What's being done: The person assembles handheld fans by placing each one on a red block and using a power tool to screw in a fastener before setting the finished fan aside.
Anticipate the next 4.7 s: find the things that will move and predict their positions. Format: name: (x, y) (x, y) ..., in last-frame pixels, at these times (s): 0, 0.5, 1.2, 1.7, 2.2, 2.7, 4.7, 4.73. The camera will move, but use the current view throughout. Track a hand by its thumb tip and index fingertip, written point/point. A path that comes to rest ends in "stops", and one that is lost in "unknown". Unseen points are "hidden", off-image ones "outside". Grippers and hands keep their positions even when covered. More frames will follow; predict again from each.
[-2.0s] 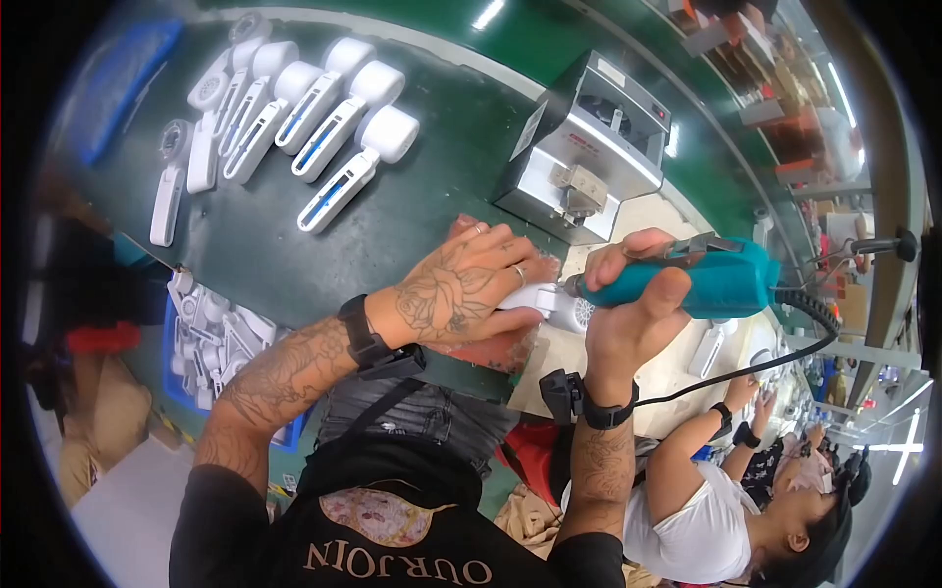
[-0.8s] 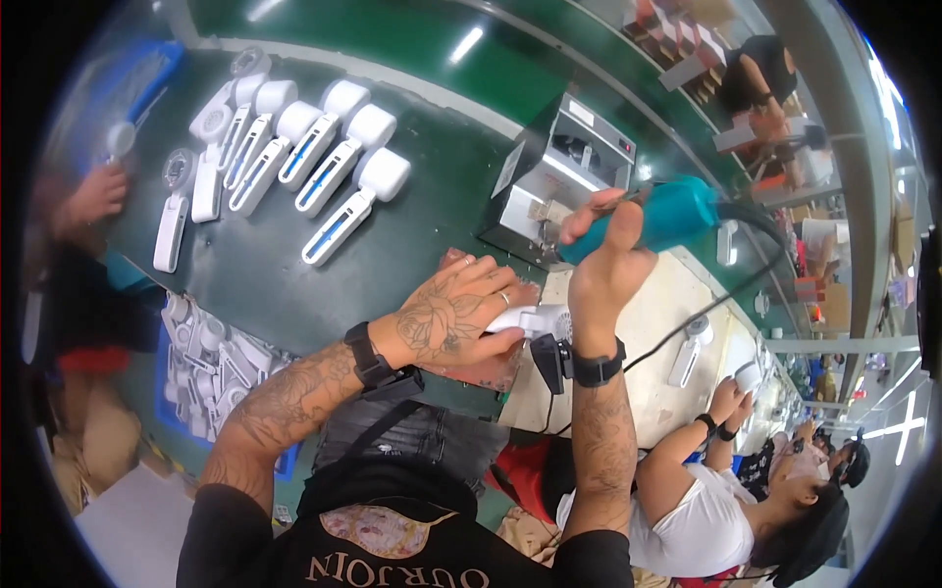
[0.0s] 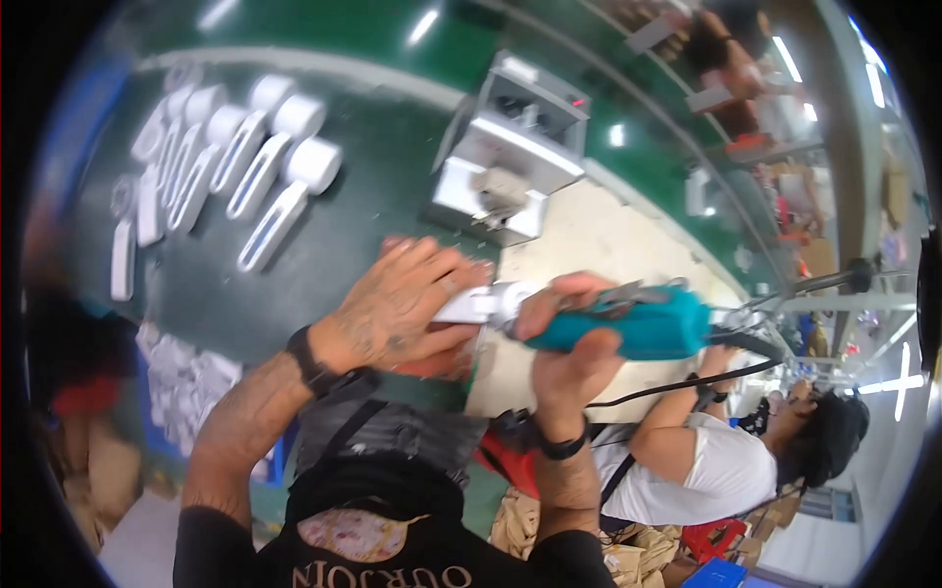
teal electric screwdriver: (621, 323) (621, 346) (636, 242) (636, 242) (636, 242) (636, 242) (632, 264) (629, 265)
small green-handled screwdriver: hidden (484, 366) (530, 403) (409, 369) (403, 364) (404, 363) hidden hidden
white handheld fan: (483, 306) (446, 248) (348, 240) (356, 252) (354, 250) (356, 250) (400, 273) (408, 278)
left hand: (465, 328)/(484, 276) (435, 288)/(436, 249) (345, 285)/(328, 246) (356, 287)/(337, 250) (351, 287)/(332, 246) (355, 289)/(335, 249) (390, 307)/(385, 245) (397, 311)/(395, 248)
right hand: (612, 348)/(562, 278) (587, 368)/(642, 348) (523, 402)/(527, 385) (418, 389)/(414, 354) (415, 383)/(406, 348) (415, 383)/(406, 348) (603, 278)/(628, 243) (601, 281)/(626, 245)

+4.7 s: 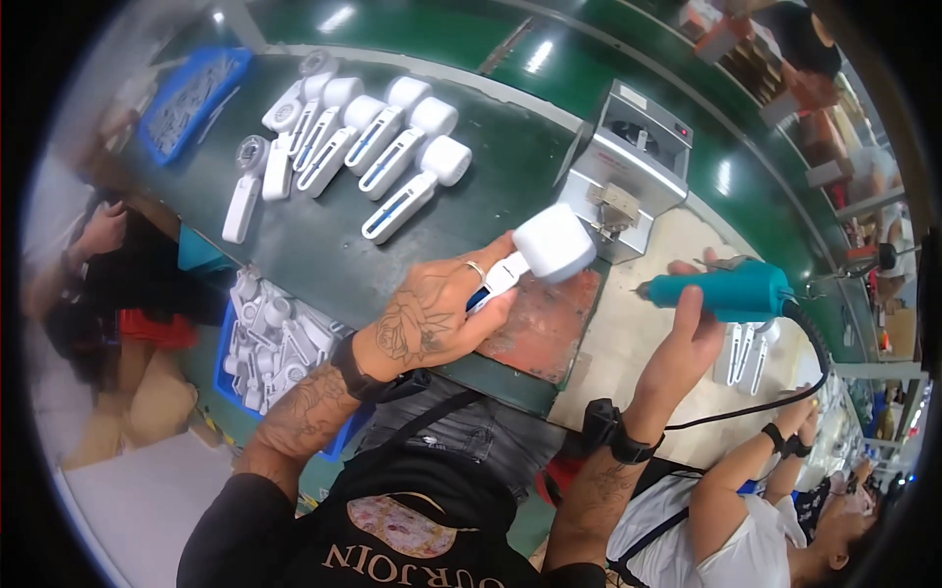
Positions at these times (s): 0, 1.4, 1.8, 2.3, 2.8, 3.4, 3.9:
teal electric screwdriver: (718, 291) (700, 344) (712, 387) (693, 462) (690, 469) (697, 447) (705, 425)
white handheld fan: (517, 266) (584, 324) (580, 350) (450, 176) (408, 157) stops
white handheld fan: (732, 350) (732, 350) (732, 350) (732, 350) (729, 325) (700, 328) (597, 327)
left hand: (501, 295)/(509, 237) (566, 338)/(583, 304) (557, 356)/(582, 329) (435, 198)/(451, 181) (720, 343)/(717, 315) (681, 342)/(702, 307) (576, 344)/(585, 317)
right hand: (691, 294)/(716, 266) (672, 326)/(645, 311) (714, 387)/(675, 339) (679, 479)/(660, 415) (672, 485)/(665, 428) (681, 448)/(676, 407) (694, 434)/(671, 369)

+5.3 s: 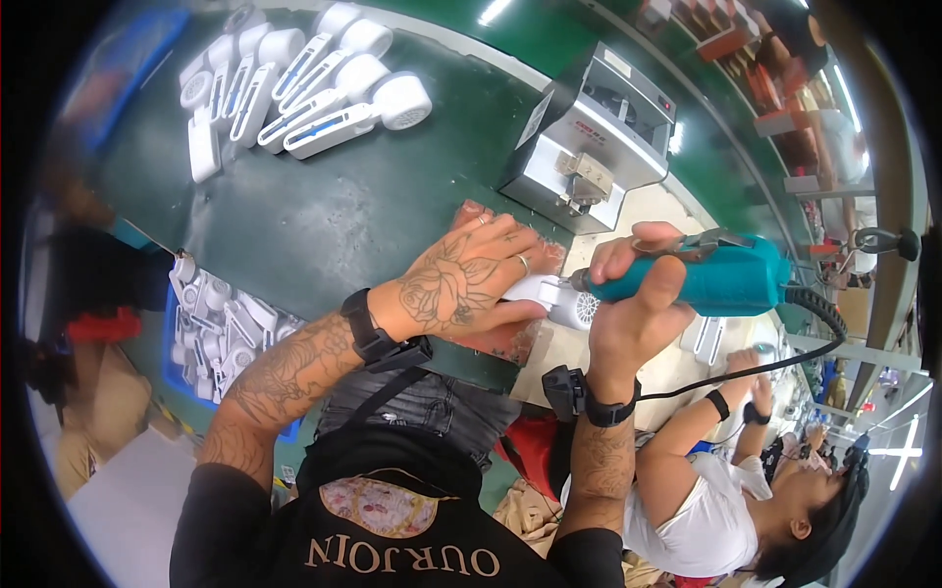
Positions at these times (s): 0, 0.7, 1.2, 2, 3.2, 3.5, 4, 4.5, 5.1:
teal electric screwdriver: (692, 278) (701, 253) (684, 177) (688, 317) (668, 436) (682, 434) (693, 439) (737, 339) (685, 181)
white handheld fan: (548, 295) (550, 294) (542, 291) (544, 290) (386, 153) (378, 159) stops
white handheld fan: (705, 332) (705, 332) (705, 332) (705, 332) (705, 332) (705, 332) (691, 297) (552, 300) (544, 294)
left hand: (534, 313)/(541, 260) (535, 307)/(541, 255) (529, 301)/(539, 261) (528, 303)/(541, 264) (390, 175)/(397, 148) (692, 314)/(673, 290) (681, 304)/(675, 281) (526, 308)/(533, 274) (536, 313)/(552, 271)
right hand: (682, 266)/(640, 229) (686, 216)/(642, 206) (664, 155)/(633, 160) (681, 317)/(639, 269) (638, 447)/(624, 388) (659, 447)/(643, 394) (672, 443)/(660, 398) (752, 350)/(699, 294) (679, 164)/(641, 166)

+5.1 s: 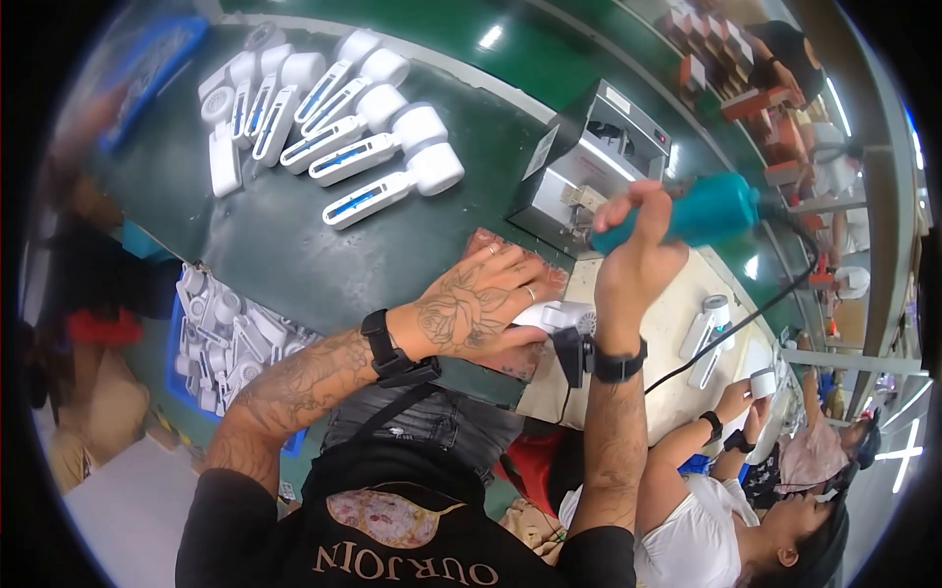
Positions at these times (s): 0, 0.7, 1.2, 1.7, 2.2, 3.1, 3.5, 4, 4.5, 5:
teal electric screwdriver: (680, 215) (673, 308) (702, 231) (709, 314) (674, 344) (694, 434) (678, 422) (695, 396) (693, 344) (697, 323)
white handheld fan: (551, 316) (550, 322) (554, 319) (561, 322) (550, 318) (530, 347) (409, 219) (403, 158) (387, 162) (369, 167)
left hand: (542, 334)/(557, 296) (536, 337)/(551, 291) (540, 331)/(553, 294) (542, 322)/(562, 290) (540, 325)/(552, 298) (503, 346)/(524, 322) (405, 250)/(433, 207) (409, 169)/(425, 131) (510, 143)/(529, 134) (510, 198)/(512, 176)
right hand: (675, 200)/(641, 200) (655, 288)/(625, 279) (691, 201)/(660, 191) (718, 291)/(674, 255) (677, 343)/(640, 287) (718, 451)/(690, 392) (664, 429)/(642, 380) (675, 394)/(651, 357) (676, 316)/(675, 298) (678, 294)/(682, 273)

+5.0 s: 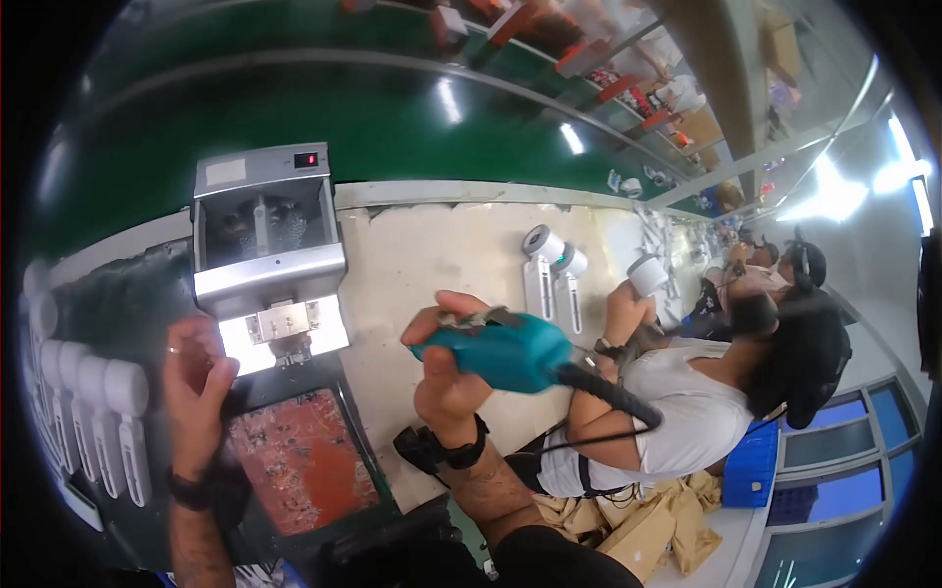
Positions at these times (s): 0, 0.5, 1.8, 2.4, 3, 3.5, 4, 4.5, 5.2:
teal electric screwdriver: (493, 350) (497, 382) (508, 323) (559, 457) (529, 400) (435, 261) (393, 270) (447, 360) (426, 242)
white handheld fan: (539, 269) (539, 269) (539, 269) (466, 257) (394, 410) (357, 413) stops
left hand: (224, 361)/(214, 329) (224, 362)/(217, 368) (236, 346)/(232, 352) (492, 281)/(442, 260) (386, 449)/(374, 429) (348, 458)/(323, 408) (341, 455)/(315, 406) (347, 459)/(319, 410) (333, 451)/(318, 412)
right hand: (435, 353)/(443, 289) (430, 389)/(444, 328) (450, 346)/(457, 300) (519, 496)/(516, 428) (499, 437)/(489, 375) (365, 325)/(314, 281) (294, 318)/(293, 310) (384, 436)/(351, 379) (331, 298)/(302, 271)

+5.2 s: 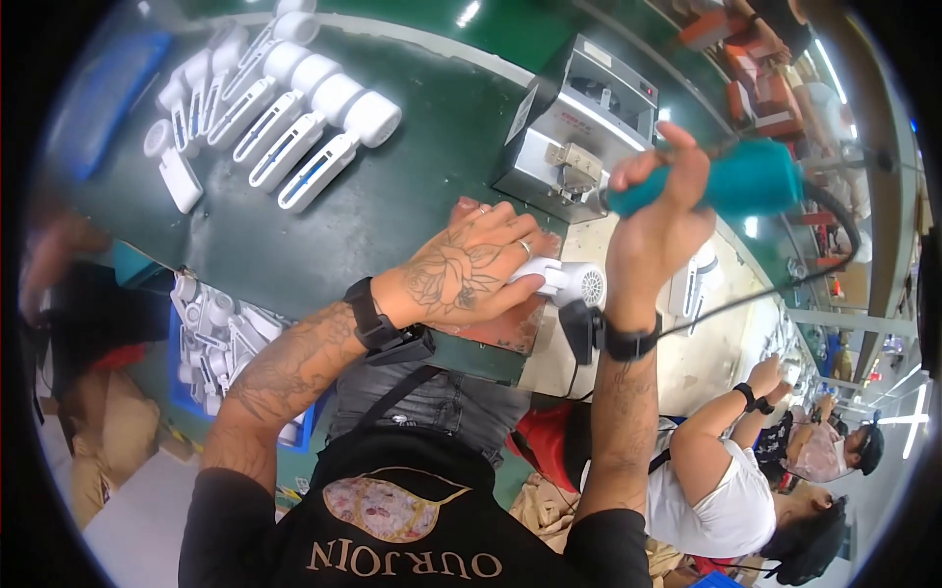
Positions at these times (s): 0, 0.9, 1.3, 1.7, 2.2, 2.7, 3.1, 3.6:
teal electric screwdriver: (706, 181) (698, 306) (695, 219) stops
small green-handled screwdriver: hidden hidden hidden (534, 333) (576, 367) (526, 337) (522, 333) (479, 309)
white handheld fan: (551, 276) (553, 276) (558, 238) (476, 207) (491, 219) (490, 233) (492, 236) (448, 218)
left hand: (532, 283)/(540, 249) (532, 289)/(544, 249) (532, 271)/(537, 228) (436, 250)/(446, 204) (470, 259)/(453, 208) (476, 267)/(451, 217) (477, 272)/(453, 217) (417, 254)/(413, 211)
right hand: (701, 149)/(652, 136) (698, 305)/(650, 249) (633, 374)/(675, 362) (523, 354)/(543, 321) (578, 393)/(577, 373) (535, 368)/(537, 340) (530, 360)/(531, 332) (487, 365)/(505, 324)

